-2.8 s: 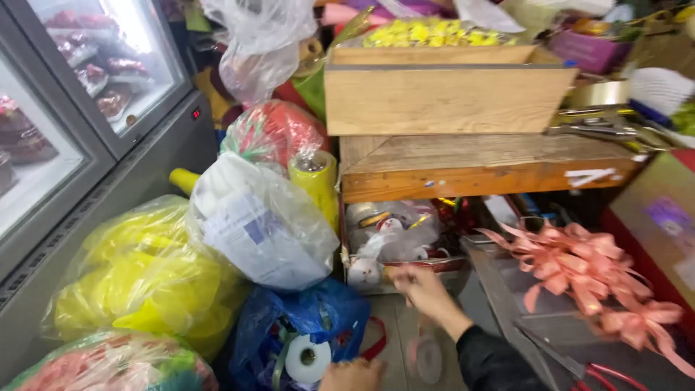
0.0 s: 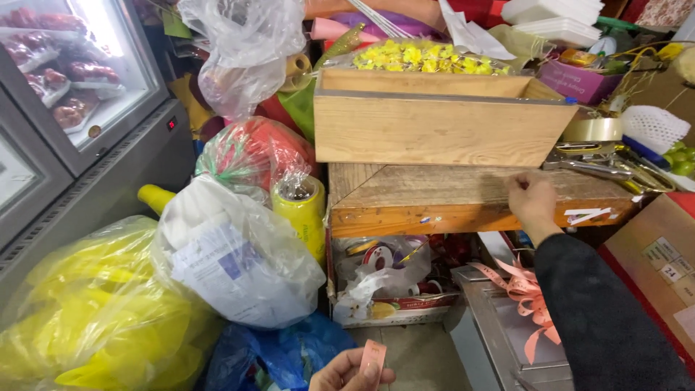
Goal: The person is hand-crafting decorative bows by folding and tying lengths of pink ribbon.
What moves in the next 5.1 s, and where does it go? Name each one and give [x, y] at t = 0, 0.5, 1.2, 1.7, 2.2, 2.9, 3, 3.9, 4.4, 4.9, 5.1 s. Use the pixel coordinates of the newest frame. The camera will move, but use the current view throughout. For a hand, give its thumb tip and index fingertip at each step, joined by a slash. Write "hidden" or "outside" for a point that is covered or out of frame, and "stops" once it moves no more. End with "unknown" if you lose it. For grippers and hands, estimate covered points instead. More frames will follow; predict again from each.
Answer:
pink printed ribbon: hidden outside outside [408, 390] outside outside outside outside outside outside outside
thin wire twist tie: [515, 182] [407, 325] [445, 357] [468, 335] hidden hidden hidden hidden hidden hidden hidden
right hand: [505, 180]/[508, 186] [418, 327]/[402, 335] [460, 352]/[463, 370] [483, 343]/[478, 350] [459, 373]/[455, 378] outside outside outside outside outside outside

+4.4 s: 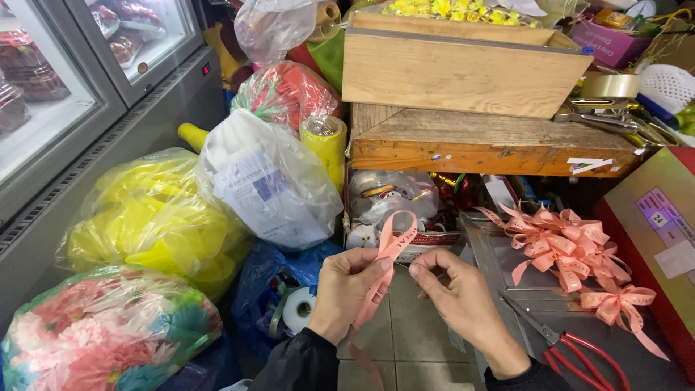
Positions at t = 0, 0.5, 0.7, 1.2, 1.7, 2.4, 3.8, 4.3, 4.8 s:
pink printed ribbon: [387, 258] [393, 259] [390, 258] [390, 268] [395, 263] [403, 271] [398, 351] [419, 368] [396, 301]
left hand: [389, 261]/[394, 273] [392, 265]/[401, 266] [391, 261]/[395, 267] [384, 261]/[393, 265] [389, 262]/[400, 263] [399, 275]/[410, 275] [358, 271]/[345, 250] [437, 325]/[462, 350] [373, 262]/[388, 259]
right hand: [415, 269]/[415, 277] [409, 273]/[412, 283] [412, 269]/[413, 281] [415, 266]/[409, 275] [413, 267]/[406, 276] [408, 275]/[394, 270] outside outside/[371, 384] [388, 326]/[382, 325]

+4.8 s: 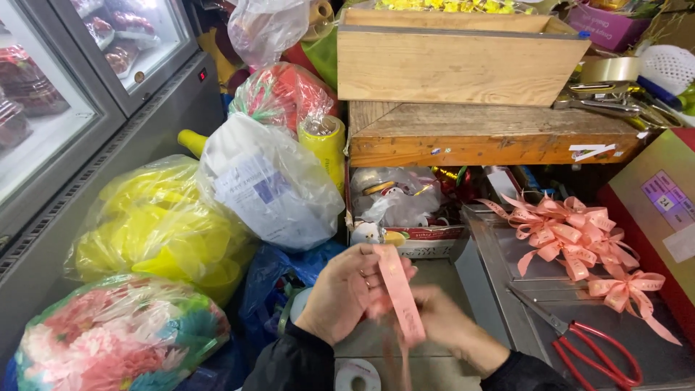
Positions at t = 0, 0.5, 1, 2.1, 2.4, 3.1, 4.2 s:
pink printed ribbon: [400, 295] [408, 279] [409, 276] [413, 277] [413, 275] [415, 280] [435, 276]
left hand: [374, 258]/[389, 254] [384, 264]/[374, 249] [392, 274]/[398, 250] [397, 275]/[400, 252] [395, 272]/[400, 252] [402, 287]/[411, 255] [398, 274]/[402, 273]
right hand: [393, 321]/[387, 321] [419, 269]/[407, 262] [422, 268]/[409, 260] [421, 267]/[410, 259] [420, 267]/[411, 262] [410, 273]/[402, 266] [435, 277]/[428, 291]

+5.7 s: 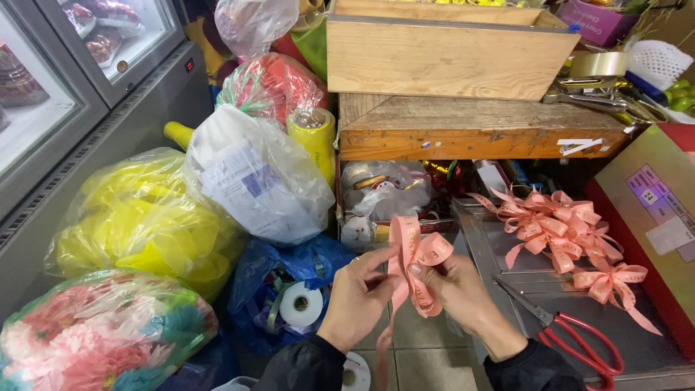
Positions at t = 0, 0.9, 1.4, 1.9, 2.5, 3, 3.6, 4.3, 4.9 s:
pink printed ribbon: [417, 266] [419, 270] [413, 279] [482, 230] [390, 339] [400, 344] [415, 270] stops
left hand: [395, 279]/[403, 248] [398, 280]/[406, 248] [394, 289]/[417, 251] [425, 311]/[425, 297] [351, 237]/[348, 225] [420, 285]/[411, 312] [376, 255]/[358, 253] [389, 270]/[388, 250] [392, 274]/[395, 242]
right hand: [413, 267]/[415, 281] [411, 269]/[401, 263] [397, 275]/[392, 271] [470, 223]/[469, 238] [413, 359]/[401, 353] [381, 368]/[380, 368] [412, 261]/[411, 260] [416, 262]/[409, 258] [420, 267]/[415, 256]

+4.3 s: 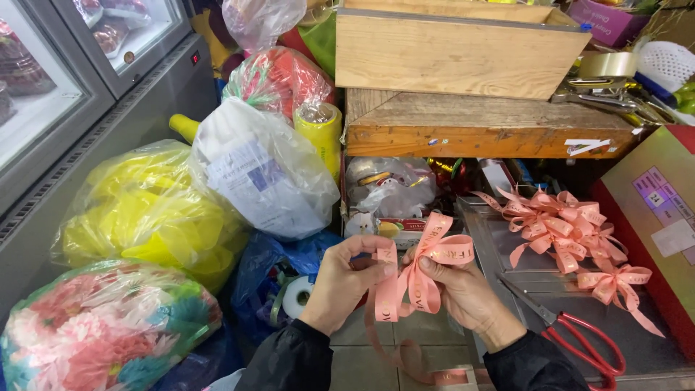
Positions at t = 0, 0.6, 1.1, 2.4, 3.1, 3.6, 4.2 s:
pink printed ribbon: [421, 267] [421, 268] [417, 269] [444, 279] [434, 274] [428, 270] [426, 270]
left hand: [393, 265]/[393, 245] [397, 270]/[399, 238] [393, 270]/[398, 240] [389, 265]/[396, 271] [393, 273]/[397, 242] [396, 274]/[400, 241] [403, 275]/[407, 244]
right hand: [420, 258]/[412, 254] [423, 263]/[418, 252] [414, 266]/[409, 262] [433, 274]/[428, 269] [424, 265]/[435, 276] [418, 266]/[420, 270] [417, 267]/[412, 259]

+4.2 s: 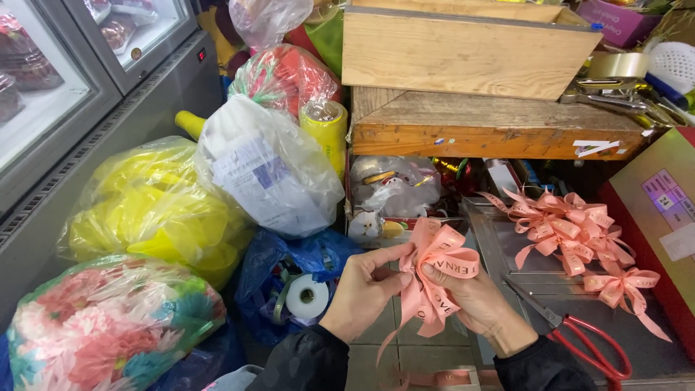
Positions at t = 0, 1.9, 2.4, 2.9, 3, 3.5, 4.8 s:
pink printed ribbon: [432, 272] [423, 338] [425, 353] [418, 331] [403, 312] [438, 268] [431, 280]
left hand: [409, 277]/[413, 245] [417, 300]/[427, 320] [449, 328]/[446, 363] [424, 303]/[411, 303] [399, 279]/[389, 269] [395, 262]/[388, 256] [404, 276]/[407, 242]

